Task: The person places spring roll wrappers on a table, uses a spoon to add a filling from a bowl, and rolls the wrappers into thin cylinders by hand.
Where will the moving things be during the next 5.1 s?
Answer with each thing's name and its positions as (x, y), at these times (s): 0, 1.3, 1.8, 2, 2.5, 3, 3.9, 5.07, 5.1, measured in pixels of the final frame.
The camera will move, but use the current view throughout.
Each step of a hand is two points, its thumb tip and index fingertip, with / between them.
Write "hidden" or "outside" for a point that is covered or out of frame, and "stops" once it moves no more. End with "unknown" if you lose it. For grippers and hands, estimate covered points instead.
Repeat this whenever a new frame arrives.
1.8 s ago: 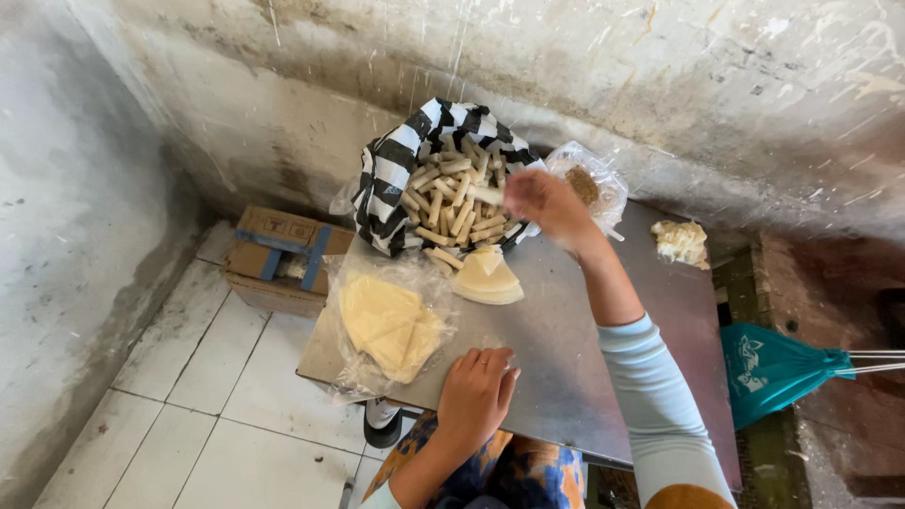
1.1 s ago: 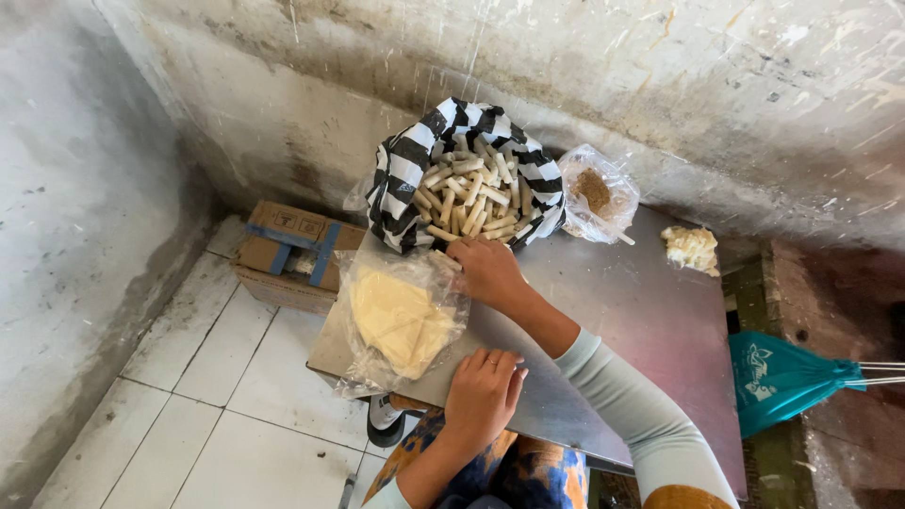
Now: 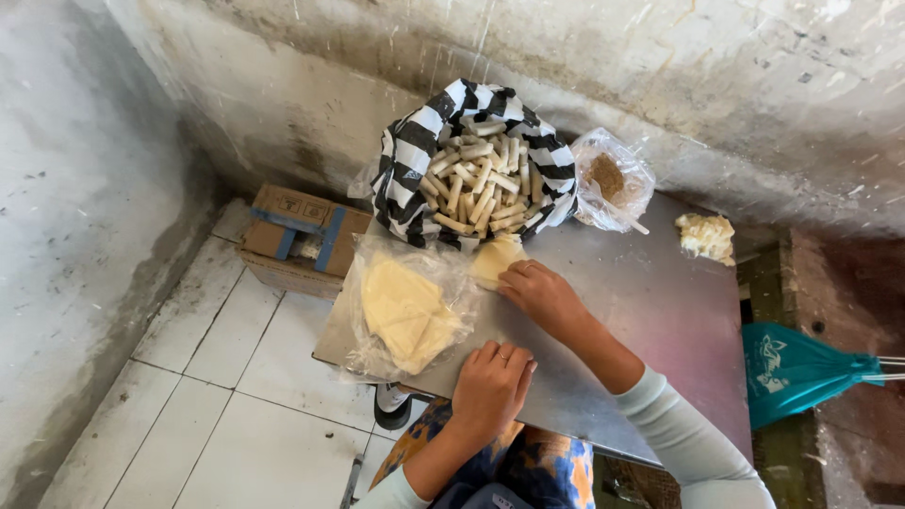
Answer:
stack of triangular spring roll wrappers: (496, 262) (639, 295) (636, 297) (626, 305) (596, 276) (611, 279) (609, 299) (603, 284) (604, 285)
left hand: (532, 366)/(526, 361) (598, 272)/(632, 295) (607, 288)/(624, 303) (602, 288)/(615, 301) (576, 273)/(583, 282) (588, 275)/(584, 262) (595, 298)/(594, 300) (587, 285)/(585, 284) (587, 284)/(585, 284)
right hand: (503, 290)/(505, 280) (641, 320)/(642, 306) (633, 314)/(636, 307) (694, 291)/(694, 289) (667, 303)/(647, 277) (662, 304)/(662, 271) (733, 286)/(733, 280) (707, 287)/(699, 282) (719, 288)/(709, 281)

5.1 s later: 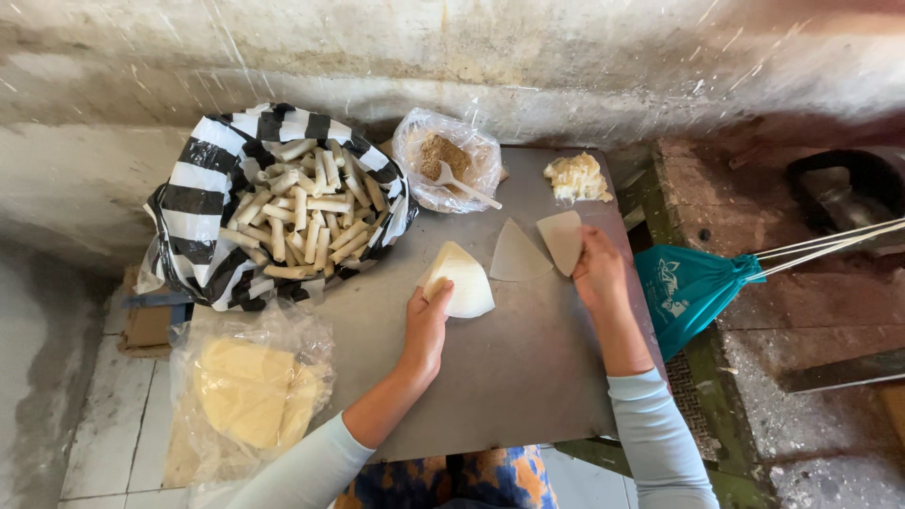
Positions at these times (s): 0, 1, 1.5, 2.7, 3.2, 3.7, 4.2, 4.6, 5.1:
stack of triangular spring roll wrappers: (460, 281) (453, 280) (453, 278) (469, 282) (450, 274) (443, 268) (457, 270) (478, 275) (479, 283)
thin triangular spring roll wrapper: (561, 239) (519, 257) (517, 261) (522, 252) stops
thin triangular spring roll wrapper: hidden hidden hidden (546, 243) (519, 263) (523, 262) stops
left hand: (448, 283)/(452, 279) (441, 283)/(445, 280) (412, 275)/(442, 266) (451, 284)/(465, 283) (430, 275)/(442, 275) (419, 273)/(430, 271) (416, 272)/(444, 272) (434, 284)/(471, 281) (438, 282)/(476, 283)
right hand: (585, 231)/(575, 227) (533, 278)/(511, 266) (511, 286)/(508, 256) (556, 249)/(552, 238) (535, 298)/(513, 275) (534, 309)/(510, 282) (507, 302)/(507, 276) (481, 315)/(482, 299) (495, 303)/(496, 295)

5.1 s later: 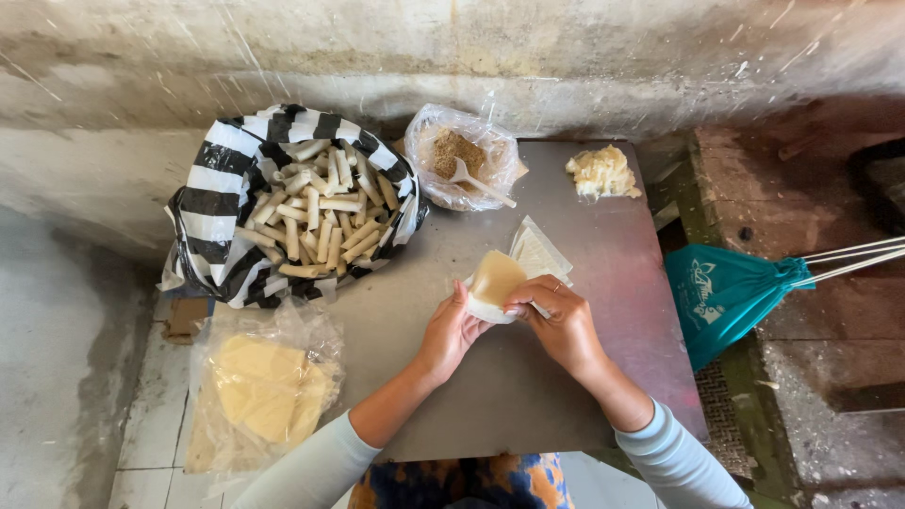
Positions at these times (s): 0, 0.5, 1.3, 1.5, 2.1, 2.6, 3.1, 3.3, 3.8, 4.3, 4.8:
stack of triangular spring roll wrappers: (495, 286) (499, 290) (484, 286) (483, 287) (453, 270) (455, 272) (459, 273) (458, 272) (468, 276) (465, 277) (461, 274)
thin triangular spring roll wrapper: hidden hidden hidden (504, 291) (526, 289) (530, 281) (532, 278) (539, 273) (590, 235) (535, 285) (538, 284)
left hand: (454, 284)/(494, 285) (458, 282)/(498, 283) (437, 273)/(481, 273) (471, 284)/(487, 279) (426, 269)/(446, 261) (429, 270)/(447, 261) (432, 268)/(450, 261) (432, 269)/(450, 261) (437, 273)/(457, 267) (434, 273)/(455, 265) (431, 270)/(450, 262)
right hand: (512, 307)/(512, 300) (507, 313)/(507, 306) (506, 321)/(506, 312) (522, 294)/(522, 287) (575, 318)/(526, 297) (581, 311)/(543, 286) (574, 312)/(537, 286) (573, 281)/(555, 252) (605, 234)/(601, 220) (565, 319)/(529, 296) (566, 319)/(534, 296)

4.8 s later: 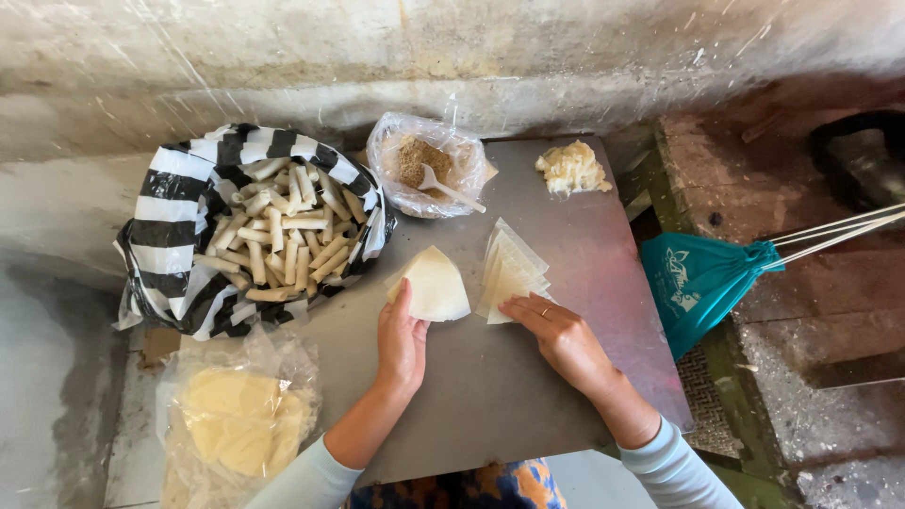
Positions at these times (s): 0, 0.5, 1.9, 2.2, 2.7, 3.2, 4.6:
stack of triangular spring roll wrappers: (433, 286) (437, 286) (469, 286) (478, 286) (451, 277) (441, 277) (447, 283)
thin triangular spring roll wrapper: hidden hidden hidden hidden (558, 278) (512, 323) (513, 345)
left hand: (400, 284)/(421, 274) (401, 282)/(426, 273) (433, 306)/(489, 296) (469, 319)/(489, 296) (423, 284)/(445, 273) (417, 285)/(437, 273) (405, 283)/(442, 267)
right hand: (541, 325)/(507, 304) (510, 336)/(504, 307) (470, 323)/(475, 313) (490, 313)/(493, 308) (580, 269)/(576, 251) (533, 363)/(500, 339) (504, 376)/(504, 351)

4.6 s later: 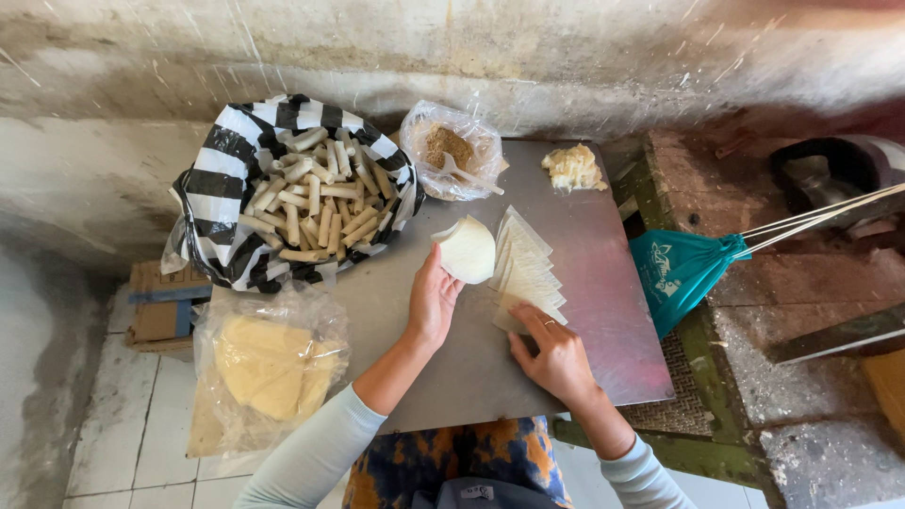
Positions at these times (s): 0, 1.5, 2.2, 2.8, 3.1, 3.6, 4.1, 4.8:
stack of triangular spring roll wrappers: (467, 250) (460, 258) (461, 256) (465, 256) (476, 263) (489, 274) (463, 263) (477, 262)
thin triangular spring roll wrapper: hidden (520, 306) (527, 314) (528, 315) (520, 324) (520, 324) hidden hidden
thin triangular spring roll wrapper: hidden hidden hidden hidden hidden (502, 270) (526, 317) (529, 342)
left hand: (430, 248)/(461, 238) (428, 250)/(449, 245) (429, 250)/(453, 245) (432, 250)/(457, 243) (428, 252)/(466, 247) (481, 270)/(496, 278) (444, 252)/(454, 257) (453, 255)/(463, 260)
right hand: (515, 334)/(516, 311) (549, 337)/(517, 305) (531, 347)/(517, 322) (531, 345)/(516, 320) (503, 325)/(512, 296) (517, 284)/(510, 278) (559, 350)/(531, 326) (539, 375)/(533, 348)

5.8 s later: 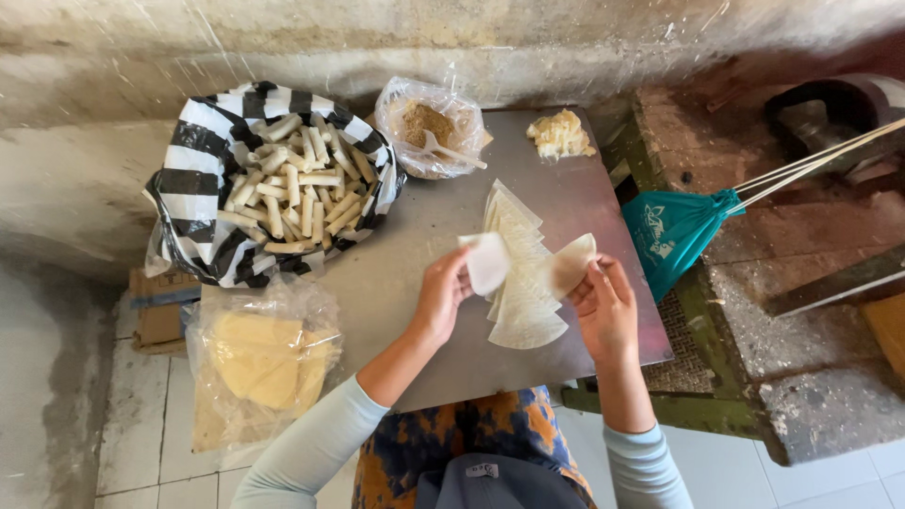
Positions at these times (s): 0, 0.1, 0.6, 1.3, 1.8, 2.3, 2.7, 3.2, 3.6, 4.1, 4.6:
stack of triangular spring roll wrappers: (485, 263) (466, 251) (451, 247) (446, 241) (515, 279) (522, 340) (522, 339) (522, 341) (521, 336) (526, 345) (526, 345)
thin triangular spring roll wrapper: (570, 264) (572, 259) (516, 321) (517, 324) (515, 336) hidden hidden hidden hidden hidden hidden
left hand: (462, 251)/(479, 247) (440, 240)/(461, 237) (428, 233)/(447, 231) (424, 229)/(437, 229) (508, 273)/(514, 273) (508, 348)/(498, 327) (509, 347)/(499, 328) (510, 347)/(501, 334) (528, 360)/(520, 328) (524, 396)/(518, 380) (520, 428)/(508, 391)
right hand: (596, 264)/(591, 258) (580, 270)/(581, 255) (546, 351)/(528, 326) (543, 357)/(527, 330) (537, 290)/(539, 273) (534, 333)/(552, 310) (537, 331)/(553, 310) (536, 331)/(549, 308) (534, 333)/(544, 310) (567, 334)/(588, 319) (571, 330)/(592, 316)

